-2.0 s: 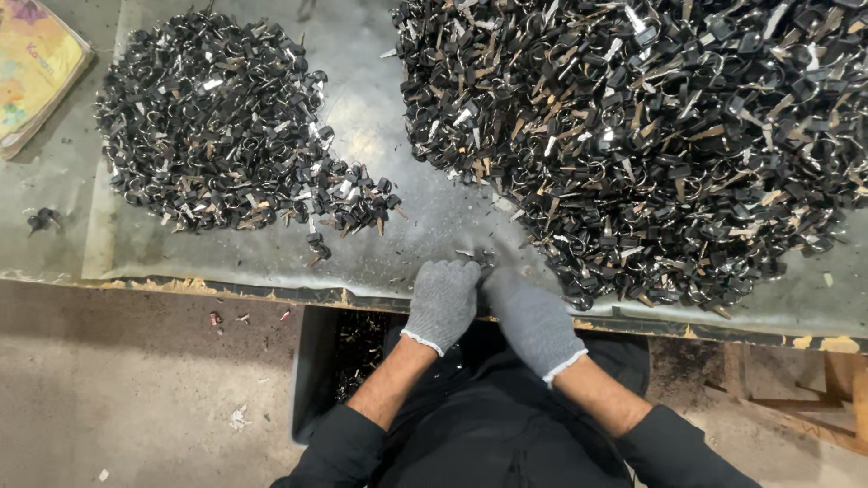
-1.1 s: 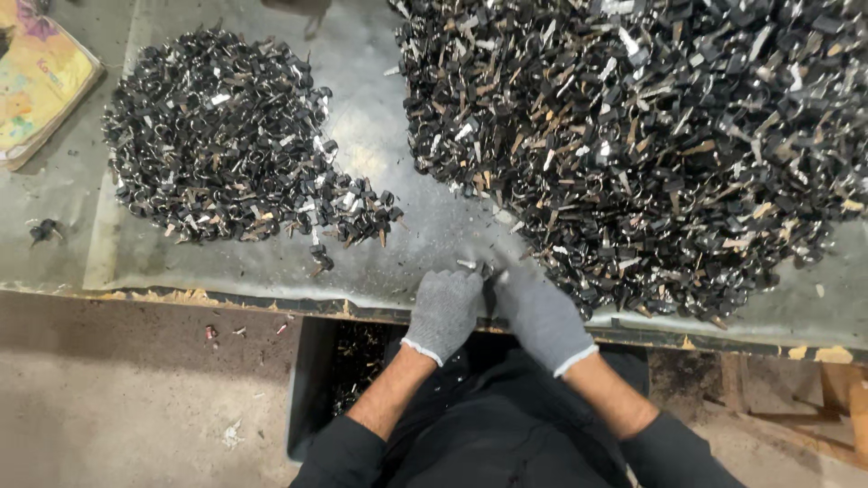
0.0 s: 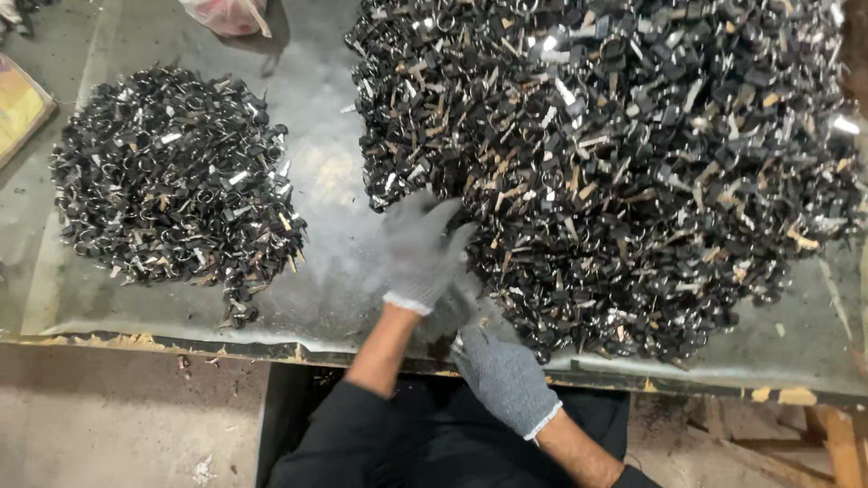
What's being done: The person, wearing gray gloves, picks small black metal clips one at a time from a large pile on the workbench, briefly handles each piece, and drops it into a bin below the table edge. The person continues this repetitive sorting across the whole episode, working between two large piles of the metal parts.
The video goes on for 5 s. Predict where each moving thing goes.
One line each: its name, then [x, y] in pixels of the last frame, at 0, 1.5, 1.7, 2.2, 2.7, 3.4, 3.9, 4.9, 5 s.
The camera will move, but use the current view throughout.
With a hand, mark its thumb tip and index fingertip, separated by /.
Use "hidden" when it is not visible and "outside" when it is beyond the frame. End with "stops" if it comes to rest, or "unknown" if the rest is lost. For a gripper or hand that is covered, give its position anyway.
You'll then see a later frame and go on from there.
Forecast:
small metal hand tool: [457, 344] [480, 324] hidden hidden hidden [483, 319] [475, 323] [467, 329] [474, 323]
left hand: [466, 231]/[455, 212] [457, 322]/[454, 309] [455, 319]/[454, 312] [460, 330]/[457, 330] [461, 325]/[458, 325] [454, 330]/[456, 323] [453, 332]/[457, 312] [458, 333]/[447, 336] [458, 339]/[448, 338]
right hand: [459, 358]/[469, 335] [475, 337]/[485, 320] [476, 327]/[488, 294] [493, 325]/[492, 308] [485, 331]/[498, 293] [483, 340]/[496, 302] [476, 340]/[494, 297] [466, 345]/[484, 329] [468, 340]/[477, 312]

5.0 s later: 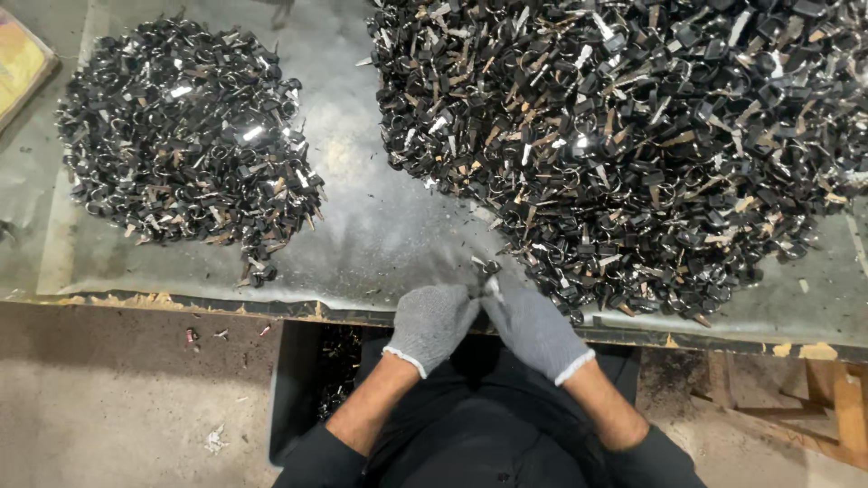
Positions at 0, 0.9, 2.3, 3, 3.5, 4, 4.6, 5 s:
small metal hand tool: [491, 285] hidden [486, 277] [520, 265] [501, 279] [483, 282] stops
black-headed keys on a ring: [486, 270] [483, 270] [475, 271] [325, 200] stops
black-headed keys on a ring: hidden hidden hidden [503, 249] [485, 266] [479, 265] stops
left hand: [474, 301]/[464, 300] [465, 285]/[471, 275] [459, 285]/[449, 288] [483, 228]/[475, 220] [464, 292]/[468, 269] [464, 287]/[464, 279] stops
right hand: [485, 300]/[494, 274] [494, 290]/[502, 280] [478, 297]/[490, 256] [521, 280]/[537, 272] [500, 293]/[513, 289] [484, 301]/[495, 289] [486, 299]/[497, 268] [489, 294]/[497, 244]

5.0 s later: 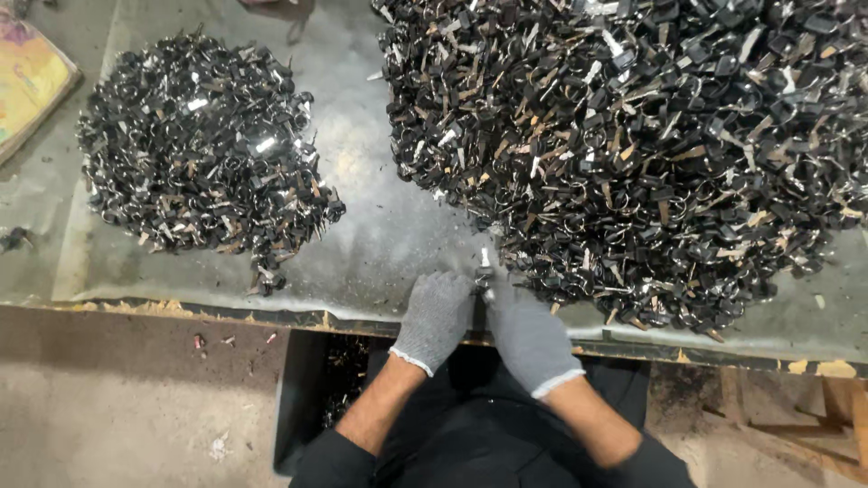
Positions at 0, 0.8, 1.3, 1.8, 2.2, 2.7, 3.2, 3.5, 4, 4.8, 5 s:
small metal hand tool: [488, 294] [493, 304] [499, 303] [498, 319] [495, 302] [496, 295] [498, 289] [488, 286] [488, 290] [488, 296] [488, 297]
left hand: [465, 299]/[469, 290] [466, 304]/[458, 304] [455, 306]/[445, 287] [502, 275]/[487, 263] [475, 297]/[465, 287] [471, 294]/[470, 285] [469, 292]/[474, 273] [469, 296]/[468, 293] [460, 292]/[461, 258] [470, 307]/[464, 308] [469, 306]/[465, 308]
right hand: [497, 306]/[506, 255] [497, 319]/[505, 295] [494, 315]/[498, 305] [504, 334]/[509, 301] [486, 315]/[496, 292] [503, 305]/[503, 279] [492, 302]/[505, 300] [492, 291]/[508, 280] [499, 300]/[509, 294] [499, 310]/[503, 302] [479, 323]/[481, 310]

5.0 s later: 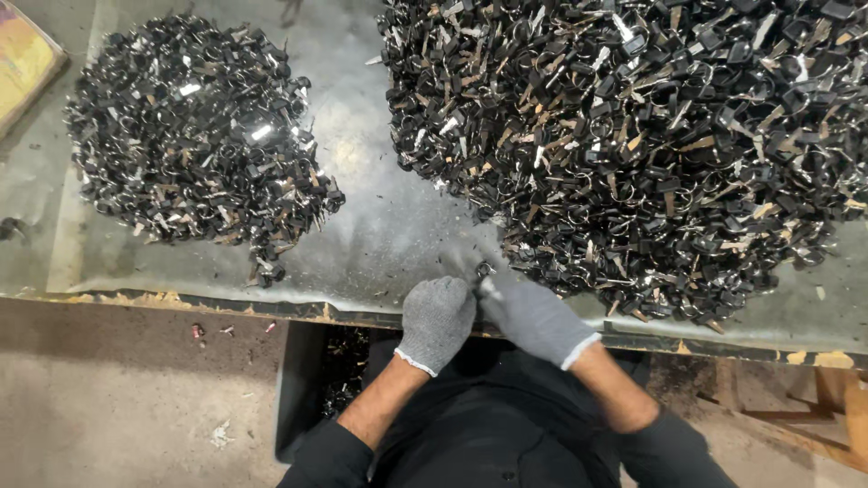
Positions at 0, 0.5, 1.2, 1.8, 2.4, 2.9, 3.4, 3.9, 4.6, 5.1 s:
small metal hand tool: [488, 287] [490, 276] [519, 306] [512, 267] [488, 281] hidden hidden hidden [480, 281] hidden
black-headed keys on a ring: [483, 271] [343, 204] stops
black-headed keys on a ring: hidden hidden [488, 312] [478, 266] [478, 269] [478, 268] [477, 272] [477, 257] [474, 260] [474, 270]
left hand: [469, 296]/[465, 298] [474, 236]/[460, 227] [485, 330]/[489, 317] [477, 284]/[467, 266] [465, 285]/[459, 274] [466, 287]/[468, 275] [469, 279]/[464, 268] [463, 284]/[465, 273] [462, 285]/[461, 279] [456, 287]/[466, 266]
right hand: [479, 314]/[481, 300] [492, 286]/[493, 247] [490, 324]/[499, 305] [504, 289]/[525, 262] [486, 297]/[502, 285] [492, 293]/[494, 283] [497, 287]/[501, 284] [492, 291]/[495, 254] [485, 298]/[495, 271] [495, 297]/[498, 286]

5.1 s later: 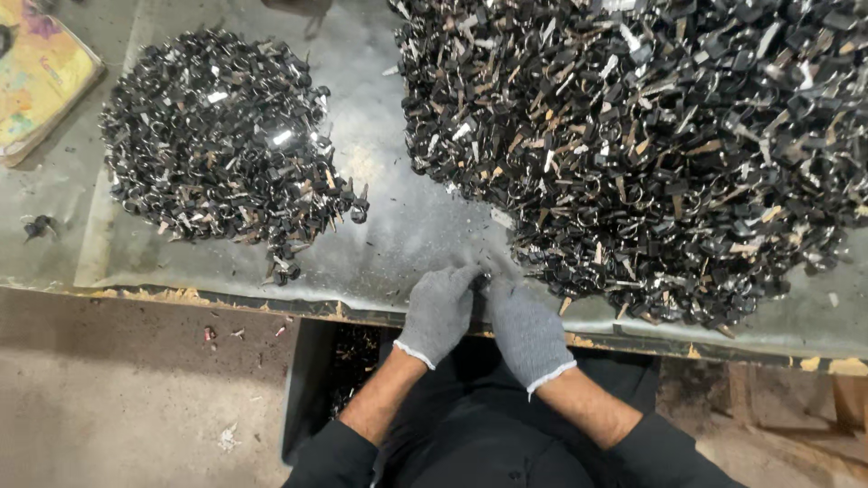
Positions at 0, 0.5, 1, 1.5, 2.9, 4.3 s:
left hand: [466, 290]/[476, 269] [474, 297]/[481, 279] [470, 297]/[483, 279] [477, 301]/[481, 288] [473, 284]/[483, 271] [476, 300]/[471, 298]

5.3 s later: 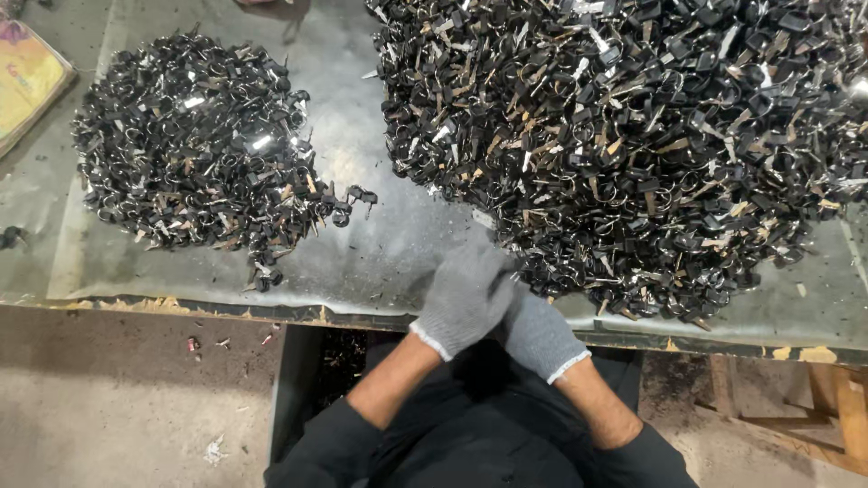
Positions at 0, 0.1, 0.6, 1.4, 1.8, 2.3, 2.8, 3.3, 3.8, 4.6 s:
small metal hand tool: hidden [503, 275] [497, 279] [487, 285] [490, 275] [488, 277] [486, 279] [484, 282] [480, 308] [488, 281]
black-headed keys on a ring: hidden hidden hidden hidden hidden hidden hidden hidden [497, 264] [479, 268]
left hand: [503, 273]/[500, 262] [482, 285]/[479, 275] [465, 285]/[467, 268] [463, 290]/[465, 282] [467, 291]/[470, 276] [460, 291]/[471, 272] [465, 297]/[460, 297] [474, 305]/[461, 309] [481, 265]/[495, 246] [469, 285]/[466, 278]
right hand: [489, 313]/[491, 290] [499, 298]/[518, 289] [489, 289]/[495, 284] [487, 305]/[494, 264] [484, 295]/[490, 281] [485, 297]/[488, 280] [493, 309]/[496, 295] [484, 302]/[495, 289] [479, 322]/[477, 313] [484, 301]/[496, 283]

